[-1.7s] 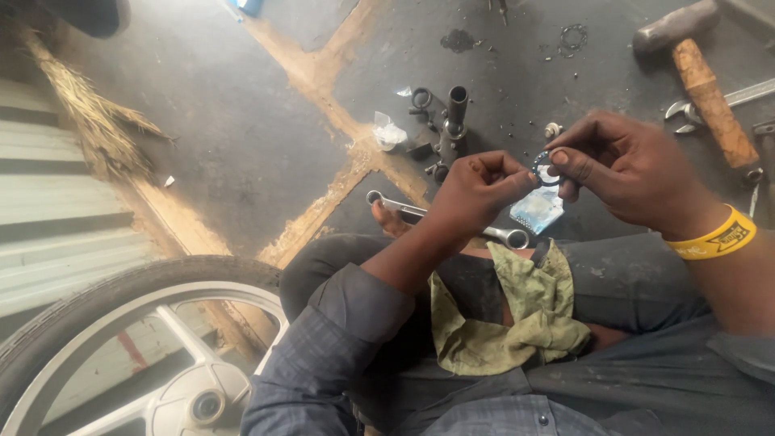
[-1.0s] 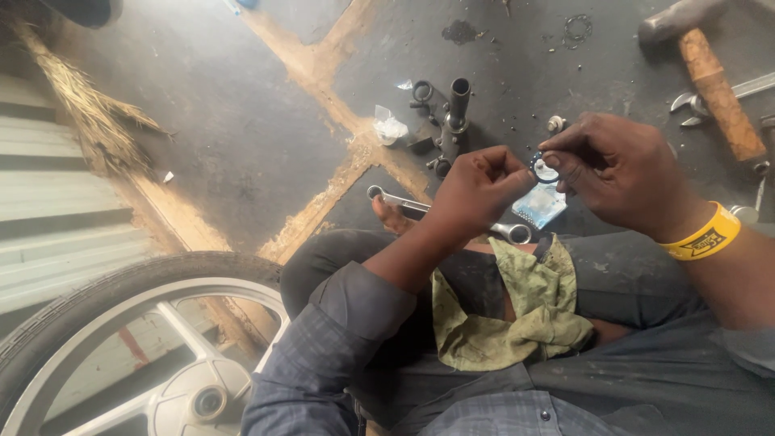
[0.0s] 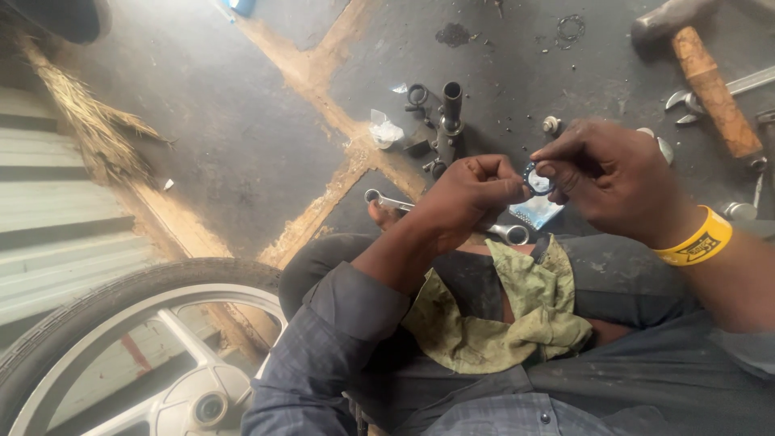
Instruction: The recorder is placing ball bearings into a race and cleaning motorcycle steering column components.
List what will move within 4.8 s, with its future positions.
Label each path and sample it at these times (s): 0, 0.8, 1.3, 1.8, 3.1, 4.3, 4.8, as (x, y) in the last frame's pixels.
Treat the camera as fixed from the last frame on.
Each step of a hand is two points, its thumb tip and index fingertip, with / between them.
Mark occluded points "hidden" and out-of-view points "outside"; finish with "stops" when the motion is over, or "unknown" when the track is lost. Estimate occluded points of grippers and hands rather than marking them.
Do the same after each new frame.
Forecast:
blue ball bearing retainer ring: (540, 178) (543, 160) (544, 166) (537, 168) (545, 173) stops
left hand: (523, 184)/(513, 188) (529, 180)/(521, 176) (533, 187)/(519, 184) (523, 185)/(507, 183) (522, 191)/(530, 166) (523, 197)/(534, 186) (526, 194)/(532, 181)
right hand: (542, 172)/(546, 159) (557, 155)/(556, 144) (557, 160)/(549, 149) (550, 164)/(544, 155) (565, 168)/(555, 156) (565, 160)/(546, 163) (557, 165)/(548, 162)

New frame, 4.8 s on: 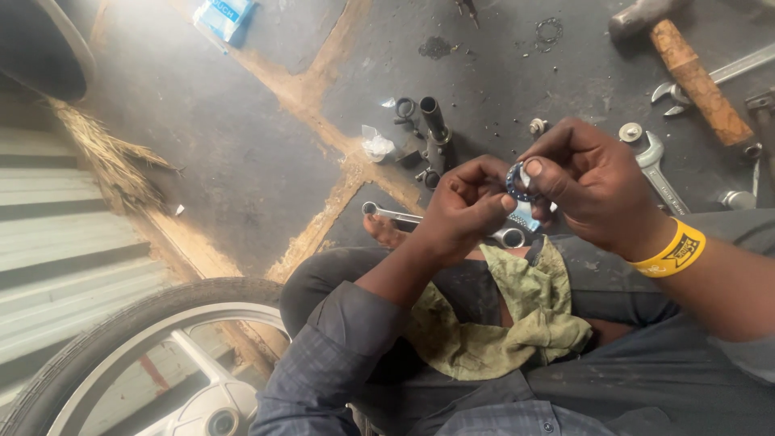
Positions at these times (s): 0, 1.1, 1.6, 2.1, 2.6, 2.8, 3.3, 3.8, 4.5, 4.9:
blue ball bearing retainer ring: (522, 182) (518, 178) (519, 173) (524, 165) (526, 162) (524, 157) (518, 157) (516, 155) (519, 150) (522, 144)
left hand: (507, 200)/(514, 186) (505, 191)/(502, 175) (506, 189)/(499, 175) (512, 188)/(516, 160) (514, 183)/(513, 175) (514, 178)/(511, 172) (509, 171)/(501, 172) (508, 171)/(501, 166) (508, 171)/(509, 153) (508, 168)/(513, 158)
right hand: (536, 170)/(529, 167) (529, 175)/(531, 162) (532, 171)/(532, 163) (538, 160)/(538, 150) (537, 156)/(539, 148) (535, 152)/(538, 144) (527, 152)/(525, 146) (526, 152)/(523, 144) (535, 146)/(532, 136) (543, 138)/(541, 133)

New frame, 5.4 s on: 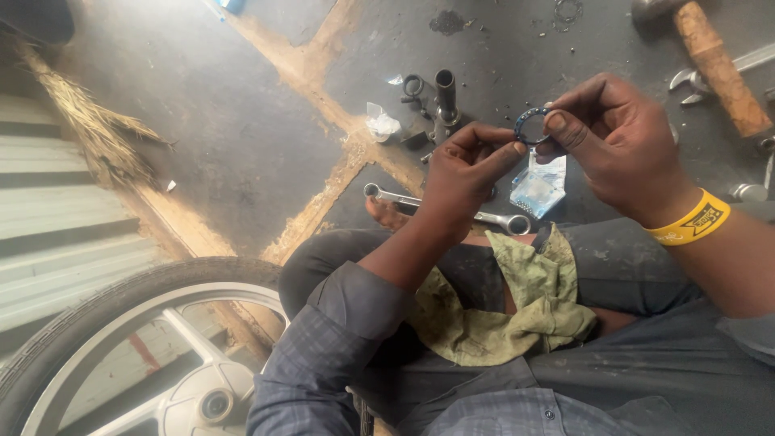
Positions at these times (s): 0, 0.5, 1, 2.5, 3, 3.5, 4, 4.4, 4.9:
blue ball bearing retainer ring: (533, 126) (533, 130) (528, 136) (524, 136) (529, 125) (526, 136) (530, 146) stops
left hand: (517, 148)/(515, 141) (519, 154)/(516, 144) (517, 158)/(507, 155) (511, 148)/(506, 146) (517, 150)/(512, 145) (518, 152)/(505, 154) (518, 158)/(512, 155) (519, 161)/(505, 166) (517, 166)/(519, 139)
right hand: (553, 124)/(555, 114) (552, 126)/(554, 115) (547, 134)/(547, 123) (536, 148)/(542, 133) (553, 125)/(550, 115) (545, 141)/(549, 126) (541, 161)/(559, 144) (551, 154)/(556, 139) (551, 146)/(549, 134)

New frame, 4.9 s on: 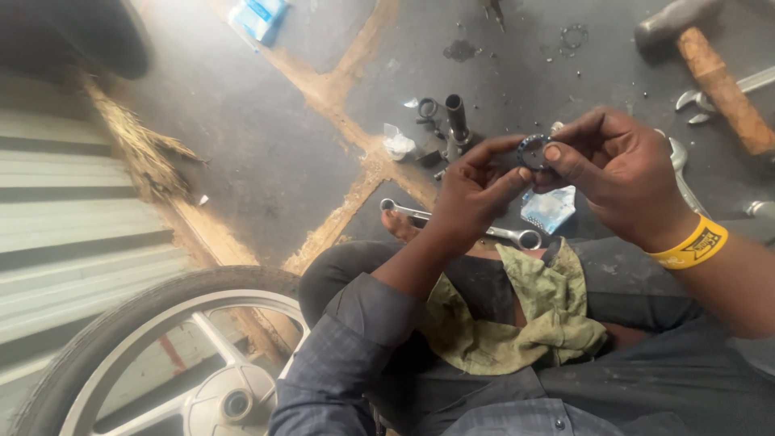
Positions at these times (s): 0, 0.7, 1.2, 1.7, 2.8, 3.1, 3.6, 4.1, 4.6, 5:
blue ball bearing retainer ring: (536, 153) (525, 124) (515, 123) (523, 128) (528, 145) (533, 155) (532, 149) (521, 149) (524, 141) (522, 154)
left hand: (524, 173)/(527, 146) (514, 147)/(516, 136) (506, 155)/(504, 149) (513, 158)/(512, 150) (521, 171)/(517, 169) (520, 163)/(517, 156) (518, 168)/(518, 163) (509, 160)/(508, 158) (509, 165)/(519, 149) (519, 184)/(518, 164)
right hand: (557, 153)/(556, 141) (549, 118)/(540, 115) (531, 114)/(530, 112) (539, 115)/(541, 113) (546, 141)/(543, 136) (550, 150)/(552, 144) (547, 155)/(554, 144) (536, 161)/(541, 148) (548, 144)/(537, 137) (545, 147)/(535, 148)

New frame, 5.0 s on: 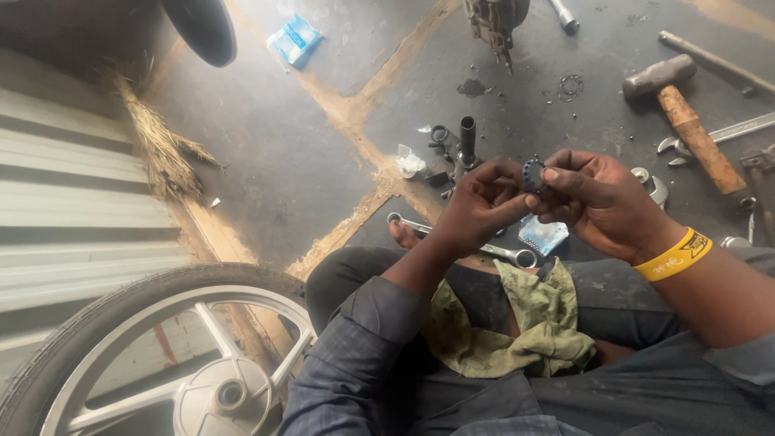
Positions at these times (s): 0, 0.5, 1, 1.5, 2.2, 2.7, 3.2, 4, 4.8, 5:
blue ball bearing retainer ring: (535, 177) (532, 166) (532, 167) (532, 163) (527, 162) (523, 166) (526, 167) (527, 179) (527, 199) (523, 193)
left hand: (531, 203)/(531, 185) (524, 191)/(522, 176) (520, 188)/(514, 183) (523, 181)/(518, 170) (518, 179)/(520, 169) (512, 180)/(508, 176) (514, 187)/(518, 171) (517, 195)/(522, 177) (517, 214)/(519, 201) (515, 211)/(515, 197)
right hand: (557, 172)/(547, 173) (551, 169)/(547, 165) (551, 171)/(547, 165) (549, 171)/(547, 166) (548, 169)/(544, 164) (542, 176)/(534, 172) (540, 179)/(529, 177) (544, 192)/(540, 195) (544, 206)/(541, 212) (540, 201)/(542, 208)

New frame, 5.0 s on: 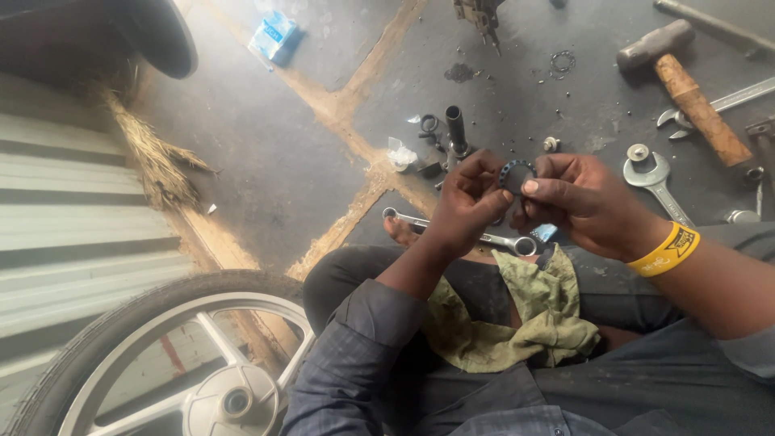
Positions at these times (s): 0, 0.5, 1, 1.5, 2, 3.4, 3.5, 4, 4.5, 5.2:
blue ball bearing retainer ring: (517, 178) (520, 170) (527, 165) (522, 167) (528, 165) (525, 173) (524, 166) (527, 163) (527, 163) (519, 183)

